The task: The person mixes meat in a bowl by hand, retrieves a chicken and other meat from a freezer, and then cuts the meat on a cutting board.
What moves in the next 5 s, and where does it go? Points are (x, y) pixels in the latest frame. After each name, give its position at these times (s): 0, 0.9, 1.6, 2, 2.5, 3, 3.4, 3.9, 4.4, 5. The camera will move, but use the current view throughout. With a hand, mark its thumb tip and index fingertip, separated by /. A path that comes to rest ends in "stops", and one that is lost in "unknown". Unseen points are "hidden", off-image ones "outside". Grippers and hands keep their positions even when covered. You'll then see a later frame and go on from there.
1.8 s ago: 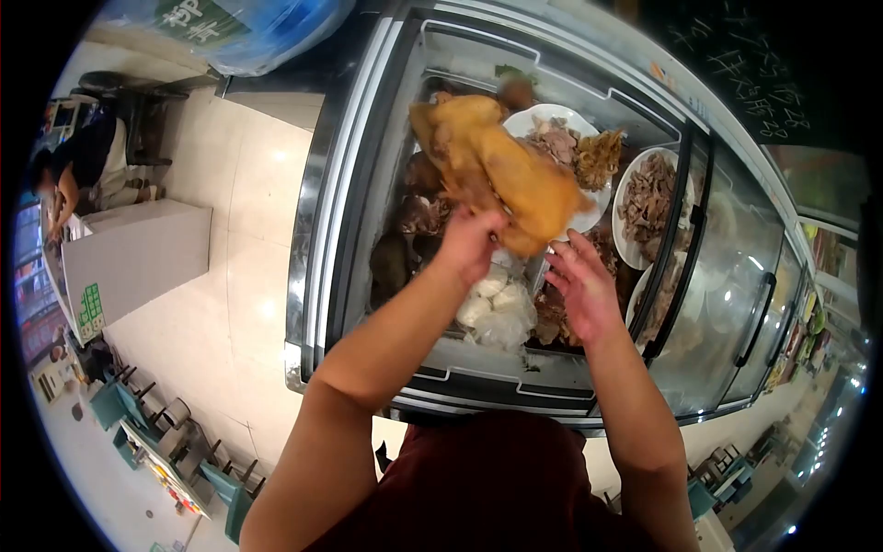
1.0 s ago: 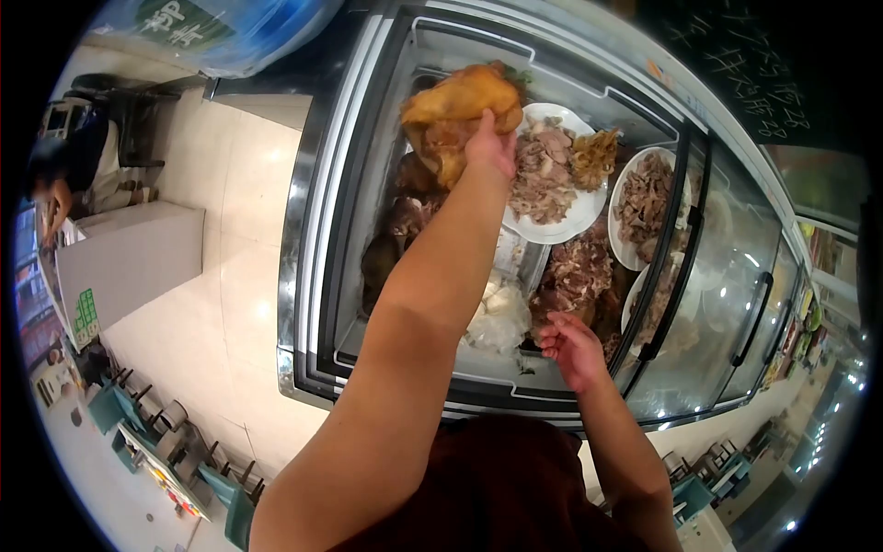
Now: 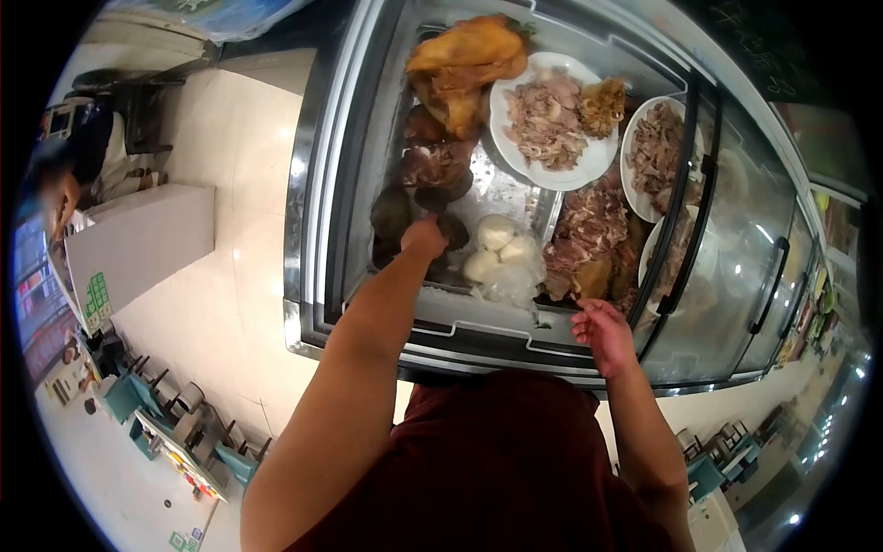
dark lobed cooked liver: (444, 232) (488, 252) (621, 343) (619, 336) (657, 378) (725, 427) (729, 444) (734, 421) (740, 396) (737, 368)
dark rounded cooked liver: (432, 199) (432, 199) (438, 194) (475, 221) (586, 326) (688, 404) (690, 422) (699, 408) (700, 392) (698, 375)
left hand: (448, 243)/(434, 216) (480, 245)/(476, 221) (428, 194)/(422, 186) (453, 229)/(447, 220) (572, 341)/(566, 291) (552, 337)/(548, 304) (498, 271)/(496, 256) (474, 263)/(468, 233) (521, 171)/(517, 164) (524, 176)/(523, 169)
right hand: (590, 308)/(582, 303) (577, 301)/(568, 293) (629, 319)/(601, 312) (621, 313)/(599, 297) (640, 324)/(617, 298) (717, 406)/(713, 371) (715, 423)/(713, 397) (724, 408)/(723, 383) (727, 394)/(723, 367) (728, 378)/(718, 348)

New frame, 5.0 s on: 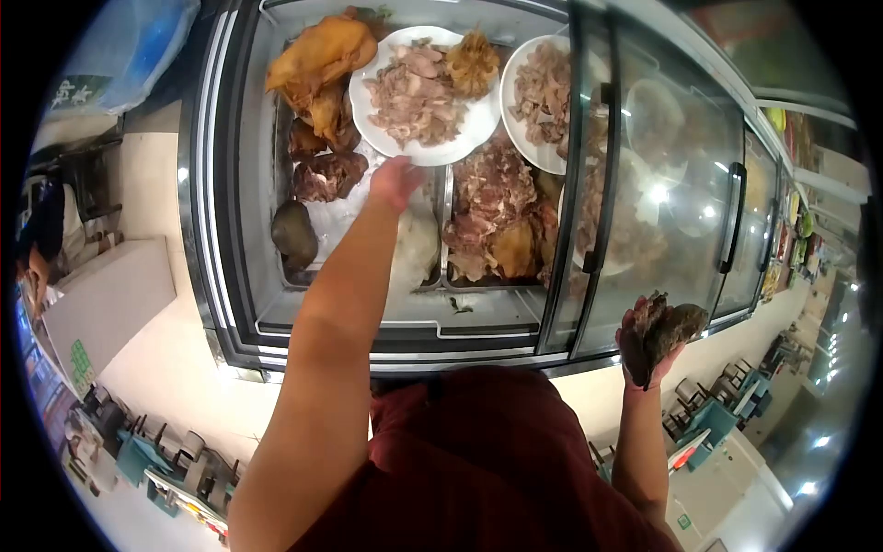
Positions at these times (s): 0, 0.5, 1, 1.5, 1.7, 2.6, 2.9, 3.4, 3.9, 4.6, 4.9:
dark lobed cooked liver: (676, 327) (674, 331) (671, 342) (670, 349) (667, 347) (672, 343) (676, 337) (668, 329) (619, 297) (658, 320) (658, 314)
dark rounded cooked liver: (639, 338) (634, 345) (634, 355) (628, 362) (623, 362) (635, 355) (641, 349) (630, 343) (580, 301) (617, 330) (619, 323)
red marbled meat slab: (491, 189) (495, 184) (503, 215) (498, 264) stops
red meat chunk with orange skin: hidden hidden hidden (510, 200) (510, 200) (518, 194) (513, 199) (502, 216) (640, 372) (662, 365) (665, 358)
left hand: (406, 159)/(406, 153) (496, 239)/(470, 202) (478, 256)/(468, 218) (473, 302)/(490, 266) (473, 306)/(487, 268) (523, 209)/(504, 202) (511, 204)/(504, 200) (484, 209)/(489, 204) (594, 372)/(607, 351) (557, 353)/(551, 338) (485, 246)/(473, 235)
right hand: (687, 333)/(665, 301) (686, 339)/(665, 306) (685, 353)/(665, 317) (680, 360)/(661, 324) (677, 356)/(659, 319) (683, 347)/(664, 318) (687, 345)/(670, 312) (677, 331)/(654, 303) (637, 315)/(612, 297) (662, 321)/(644, 302) (662, 306)/(647, 293)

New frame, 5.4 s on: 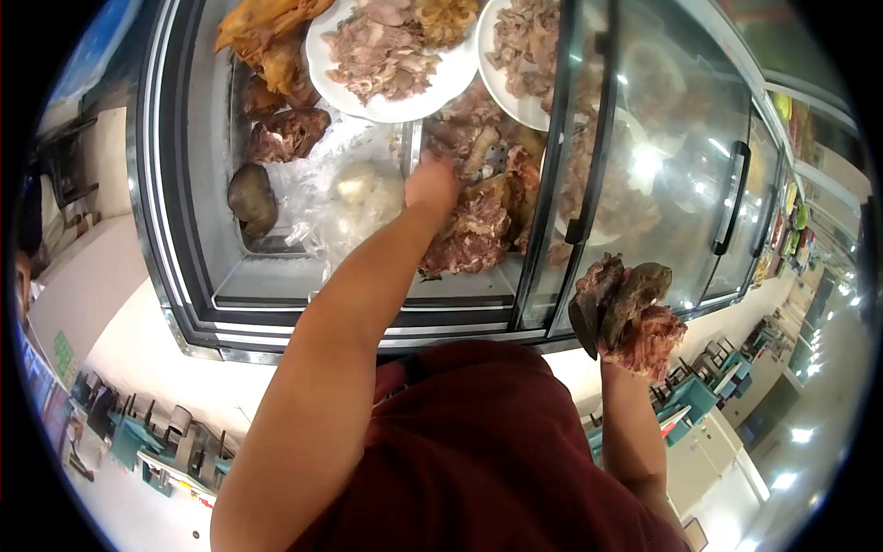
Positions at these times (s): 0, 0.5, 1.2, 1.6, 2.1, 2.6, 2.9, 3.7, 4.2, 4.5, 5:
dark lobed cooked liver: (639, 293) (640, 293) (638, 296) (643, 295) (645, 291) (642, 288) (639, 288) (554, 256) (427, 272) (368, 258) (363, 240)
dark rounded cooked liver: (592, 301) (592, 301) (593, 304) (598, 304) (600, 299) (597, 298) (589, 299) (539, 349) (436, 368) (401, 366) (396, 343)
red meat chunk with orange skin: (646, 341) (648, 341) (646, 345) (652, 342) (652, 340) (652, 338) (647, 339) (551, 326) (371, 348) (318, 300) (315, 283)
pale elongated meat piece: (480, 149) (480, 149) (480, 149) (480, 149) (490, 160) (486, 159) (442, 143) (491, 278) (369, 243) (367, 262) (364, 291)
left hand: (451, 176)/(442, 166) (378, 160)/(368, 153) (470, 150)/(457, 122) (472, 151)/(462, 122) (468, 163)/(478, 141) (472, 177)/(475, 141) (446, 181)/(439, 137) (485, 372)/(490, 262) (343, 311)/(406, 263) (309, 234)/(373, 224) (317, 224)/(358, 220)
right hand: (655, 289)/(628, 270) (651, 295)/(630, 272) (657, 306)/(634, 278) (665, 306)/(638, 277) (666, 302)/(638, 272) (662, 299)/(639, 273) (650, 291)/(629, 269) (577, 274)/(547, 258) (436, 319)/(446, 278) (341, 360)/(393, 256) (311, 295)/(372, 210)

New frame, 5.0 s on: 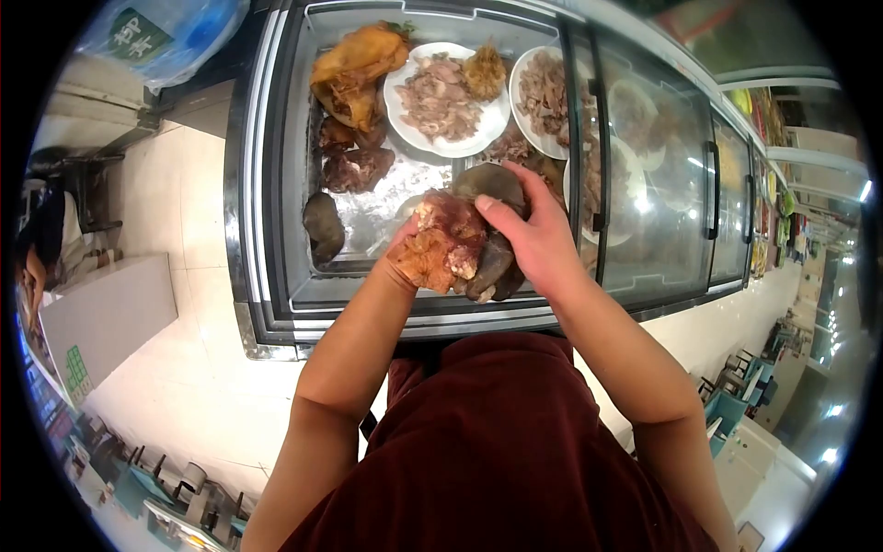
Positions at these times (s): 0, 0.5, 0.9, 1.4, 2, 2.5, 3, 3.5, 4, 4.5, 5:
dark lobed cooked liver: (487, 197) (437, 205) (380, 228) (324, 251) (347, 241) (339, 238) (337, 253) (349, 259) (353, 253) (390, 203) (396, 199)
dark rounded cooked liver: (510, 273) (486, 223) (439, 243) (400, 263) (425, 258) (413, 258) (416, 266) (424, 263) (416, 259) (429, 196) (436, 205)
red meat chunk with orange skin: (439, 241) (393, 235) (337, 247) (282, 269) (303, 244) (296, 241) (292, 249) (298, 264) (309, 270) (352, 244) (352, 244)
pale elongated meat piece: (465, 261) (457, 283) (417, 294) hidden hidden hidden hidden hidden (395, 289) hidden hidden
ridged orange meat chunk: hidden hidden hidden hidden hidden hidden (541, 178) (531, 174) (490, 174) (456, 217) (432, 263)
left hand: (438, 201)/(466, 200) (449, 227)/(448, 189) (389, 210)/(409, 197) (361, 228)/(366, 215) (370, 223)/(371, 215) (368, 223)/(373, 217) (353, 232)/(362, 228) (348, 236)/(360, 231) (341, 226)/(356, 220) (394, 221)/(408, 207) (373, 227)/(428, 221)
right hand: (482, 203)/(501, 170) (492, 236)/(495, 184) (501, 222)/(485, 216) (543, 175)/(534, 179) (506, 199)/(517, 204) (510, 214)/(514, 218) (535, 198)/(537, 198) (537, 195)/(538, 196) (500, 169)/(501, 161) (493, 211)/(480, 187) (574, 160)/(551, 160)

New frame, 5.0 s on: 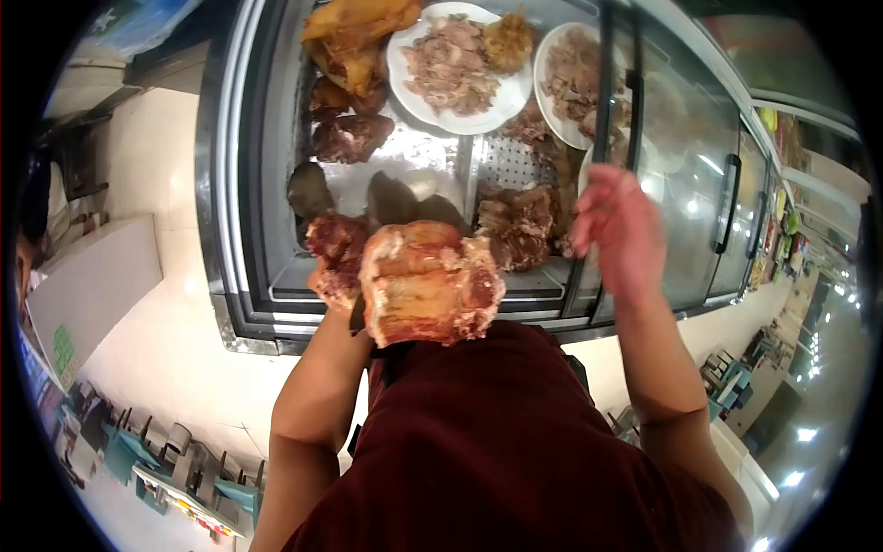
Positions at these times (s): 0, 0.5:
dark lobed cooked liver: (390, 201) (338, 187)
dark rounded cooked liver: (439, 213) (409, 208)
red meat chunk with orange skin: (335, 255) (293, 221)
ridged orange meat chunk: (429, 283) (372, 272)
left hand: (361, 233)/(428, 232) (327, 231)/(388, 218)
right hand: (615, 184)/(586, 174) (526, 234)/(548, 212)

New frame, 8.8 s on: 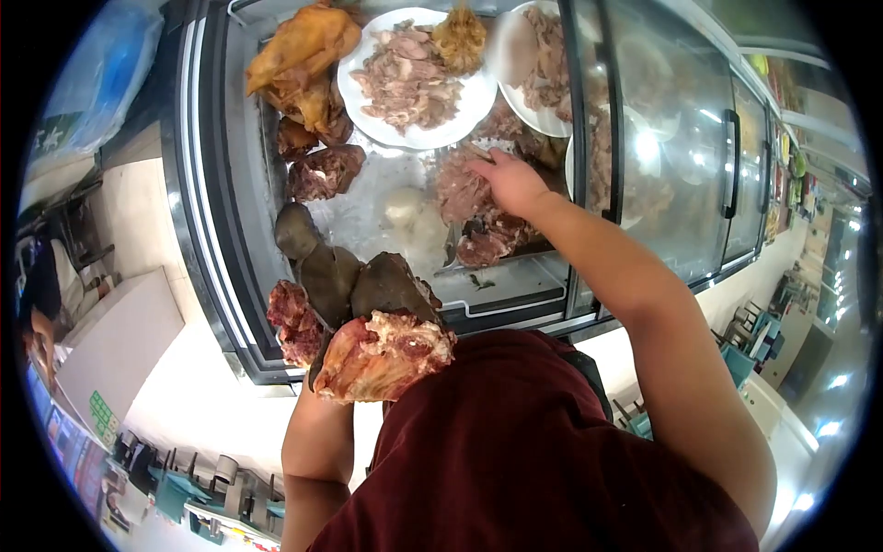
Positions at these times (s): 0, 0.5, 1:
large meat slab with tan skin: (472, 186) (513, 191) (448, 312)
right hand: (495, 183)/(472, 166) (542, 192)/(540, 158) (481, 403)/(461, 414)

